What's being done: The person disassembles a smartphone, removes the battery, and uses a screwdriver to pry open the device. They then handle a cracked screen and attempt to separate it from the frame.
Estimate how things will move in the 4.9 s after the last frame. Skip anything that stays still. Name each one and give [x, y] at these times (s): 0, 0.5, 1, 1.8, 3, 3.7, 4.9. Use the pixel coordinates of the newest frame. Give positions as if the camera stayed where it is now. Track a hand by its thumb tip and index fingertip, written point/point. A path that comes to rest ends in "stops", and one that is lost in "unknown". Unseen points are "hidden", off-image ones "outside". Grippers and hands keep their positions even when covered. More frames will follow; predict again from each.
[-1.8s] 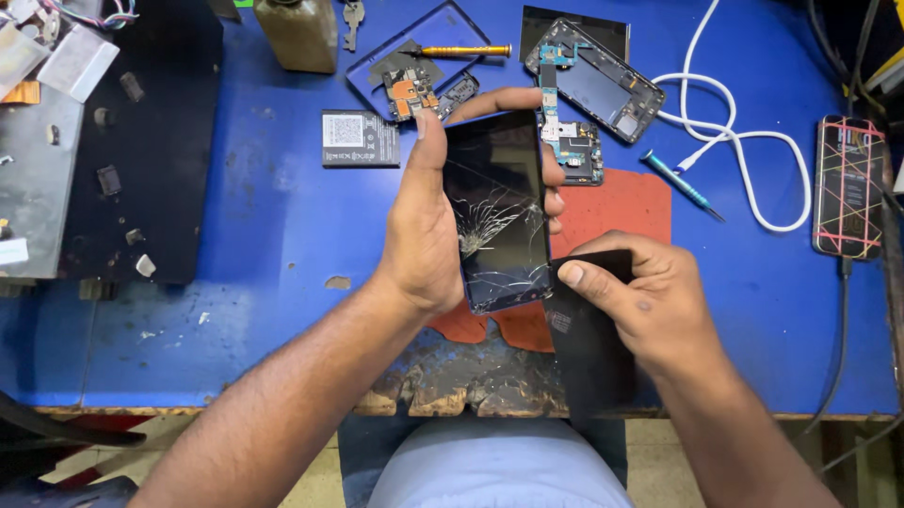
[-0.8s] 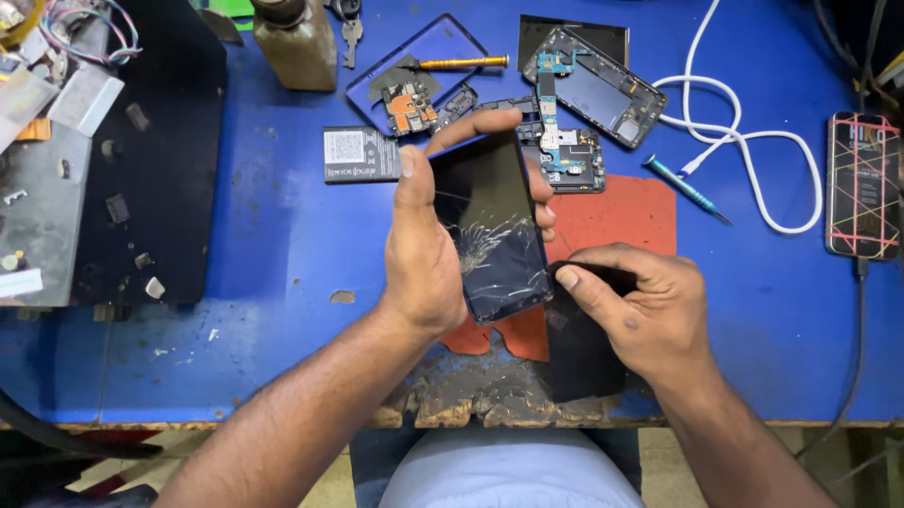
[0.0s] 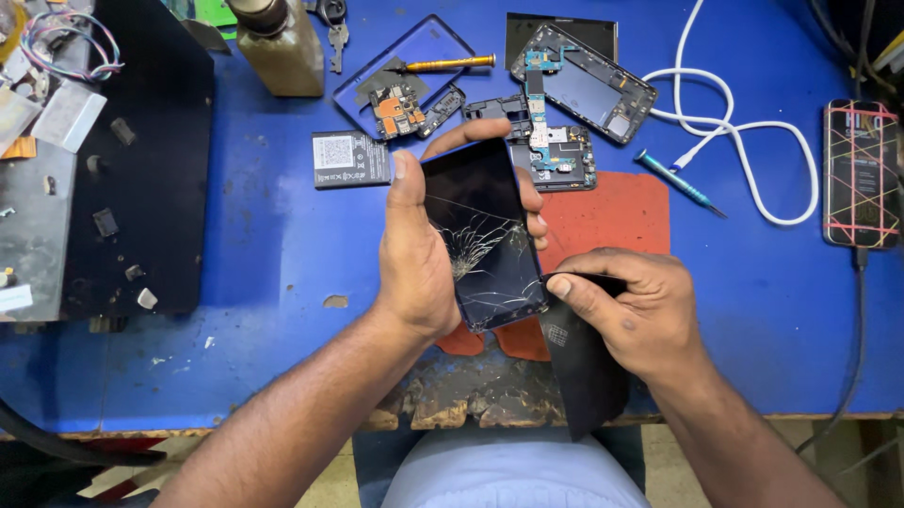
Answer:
blue smartphone with cracked screen: [483, 236] [485, 237] [485, 237] [512, 260] [532, 290] [533, 299] [478, 269]
thin black plastic sheet: [585, 353] [579, 354] [577, 354] [601, 329] [626, 313] [607, 302] [719, 216]
left hand: [386, 146]/[503, 131] [395, 144]/[507, 132] [390, 143]/[506, 129] [436, 164]/[553, 159] [497, 216]/[595, 208] [502, 242]/[583, 167] [390, 160]/[540, 135]
right hand: [558, 282]/[553, 275] [549, 287]/[560, 278] [551, 297]/[565, 288] [562, 258]/[565, 247] [599, 231]/[599, 220] [598, 225]/[612, 223] [745, 167]/[749, 177]

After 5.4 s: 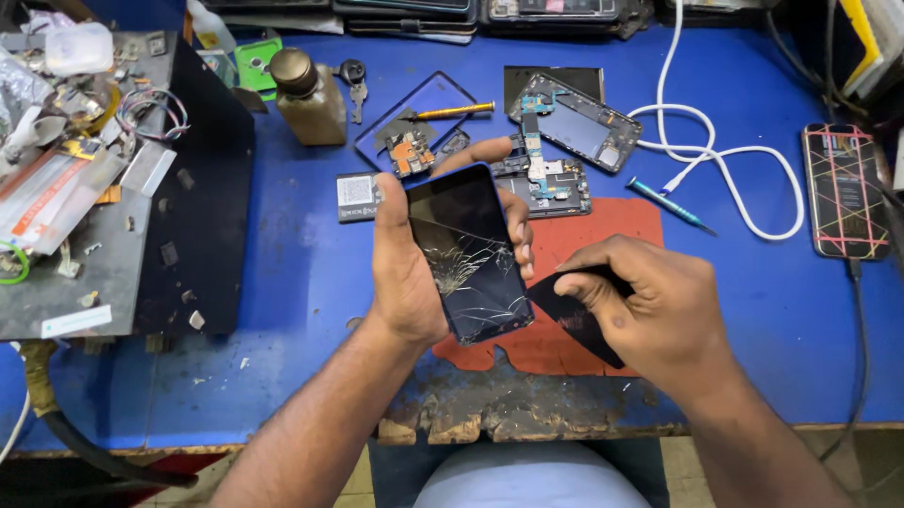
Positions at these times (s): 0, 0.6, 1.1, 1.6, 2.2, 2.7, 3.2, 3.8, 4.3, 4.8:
blue smartphone with cracked screen: [470, 254] [478, 257] [490, 265] [492, 266] [490, 279] [498, 284] [495, 285] [498, 289] [512, 260] [529, 258]
thin black plastic sheet: [579, 313] [577, 321] [589, 356] [758, 295] [765, 286] [773, 274] stops
teal precision screwdriver: [670, 206] [670, 206] [670, 206] [670, 206] [667, 227] [666, 245] [665, 254] [660, 279] [623, 286] [642, 277]
left hand: [369, 173]/[506, 153] [392, 165]/[521, 160] [415, 174]/[539, 182] [427, 191]/[543, 180] [411, 178]/[555, 185] [424, 176]/[564, 199] [421, 181]/[560, 201] [427, 175]/[565, 203] [539, 235]/[498, 154] [553, 274]/[510, 153]
right hand: [563, 277]/[572, 268] [542, 312]/[551, 291] [533, 327]/[539, 296] [698, 241]/[718, 200] [689, 197]/[692, 190] [632, 261]/[662, 241] [633, 263]/[664, 249] [620, 292]/[662, 272] [587, 285]/[621, 271] [605, 283]/[643, 267]

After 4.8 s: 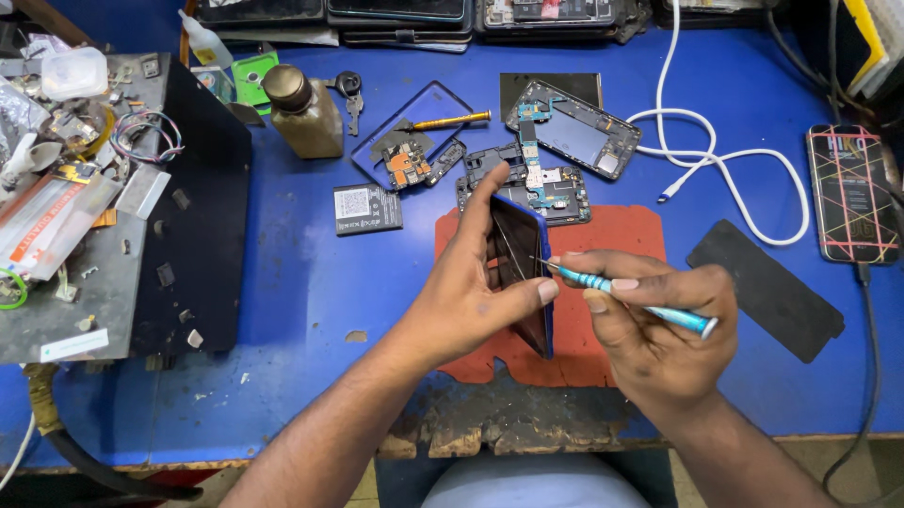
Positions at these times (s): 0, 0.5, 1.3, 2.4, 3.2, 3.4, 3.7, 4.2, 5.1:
blue smartphone with cracked screen: [523, 272] [522, 272] [525, 280] [523, 279] [522, 279] [520, 279] [521, 275] [533, 287] [533, 293]
teal precision screwdriver: [630, 295] [627, 310] [578, 324] [631, 306] [636, 299] [631, 304] [667, 309] [632, 275] [632, 252]
left hand: [546, 289]/[501, 167] [548, 289]/[510, 173] [547, 296]/[524, 186] [545, 309]/[526, 182] [548, 309]/[530, 192] [549, 303]/[531, 196] [553, 310]/[537, 197] [559, 329]/[560, 211] [561, 332]/[533, 231]
right hand: [598, 298]/[636, 281] [591, 306]/[634, 291] [558, 317]/[578, 315] [590, 304]/[626, 289] [604, 305]/[639, 286] [592, 306]/[627, 289] [630, 303]/[679, 284] [598, 277]/[634, 257] [597, 262]/[620, 241]

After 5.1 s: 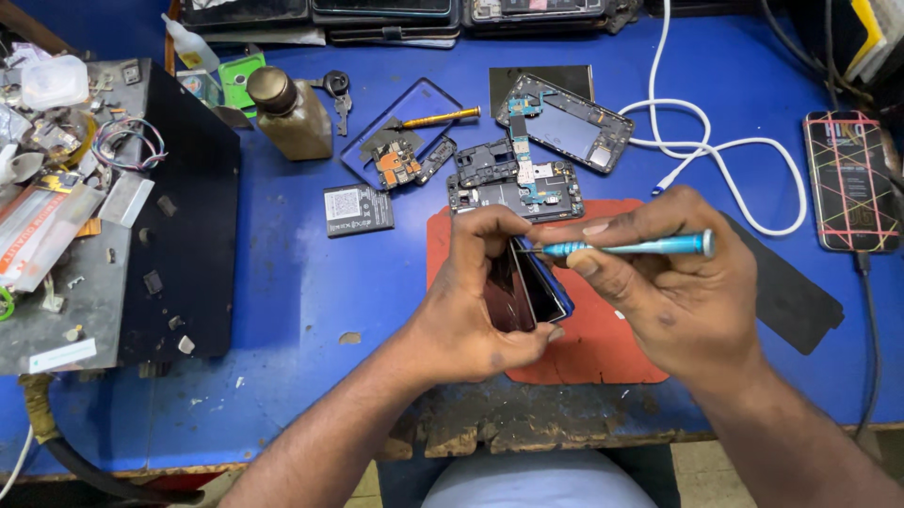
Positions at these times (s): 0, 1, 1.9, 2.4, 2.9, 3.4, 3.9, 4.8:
blue smartphone with cracked screen: [524, 291] [530, 291] [536, 289] [541, 285] [549, 283] [577, 303] [573, 222] [531, 263]
teal precision screwdriver: [621, 247] [617, 224] [617, 231] [661, 309] [703, 336] [654, 262] [693, 250] [647, 295]
left hand: [553, 330]/[522, 228] [566, 337]/[519, 245] [565, 331]/[519, 238] [570, 329]/[529, 236] [572, 335]/[529, 235] [578, 362]/[591, 243] [513, 308]/[432, 126] [550, 327]/[512, 174]
right hand: [586, 258]/[609, 236] [588, 237]/[610, 220] [587, 246]/[602, 231] [618, 301]/[657, 284] [680, 328]/[706, 312] [627, 286]/[599, 246] [659, 264]/[641, 217] [587, 325]/[587, 248]

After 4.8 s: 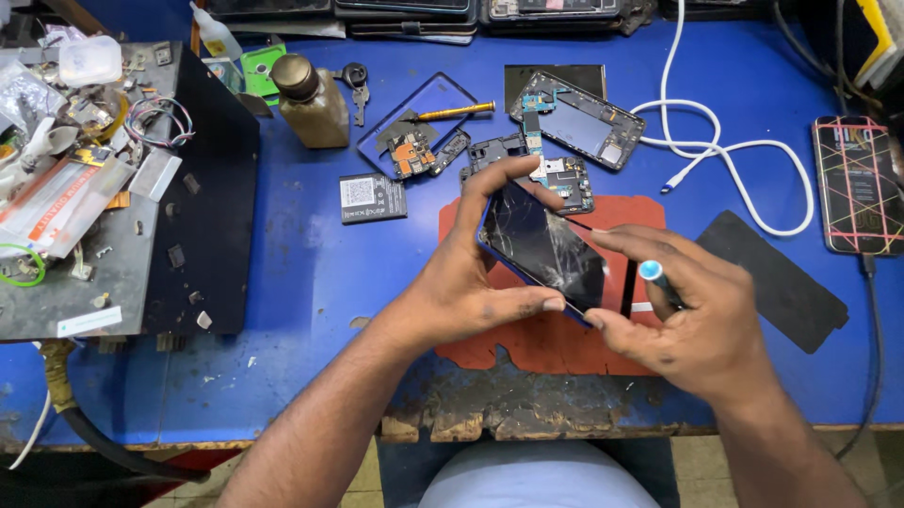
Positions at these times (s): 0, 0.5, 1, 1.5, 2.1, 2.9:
blue smartphone with cracked screen: [545, 248] [545, 251] [540, 255] [539, 257] [546, 246] [566, 253]
teal precision screwdriver: [660, 284] [671, 281] [683, 277] [701, 275] [675, 302] [628, 374]
left hand: [562, 311]/[530, 158] [557, 302]/[533, 159] [555, 303]/[528, 167] [555, 305]/[530, 169] [553, 299]/[527, 172] [496, 263]/[532, 177]
right hand: [598, 312]/[602, 235] [604, 311]/[610, 239] [605, 305]/[617, 240] [615, 301]/[630, 231] [595, 309]/[615, 236] [591, 307]/[601, 273]

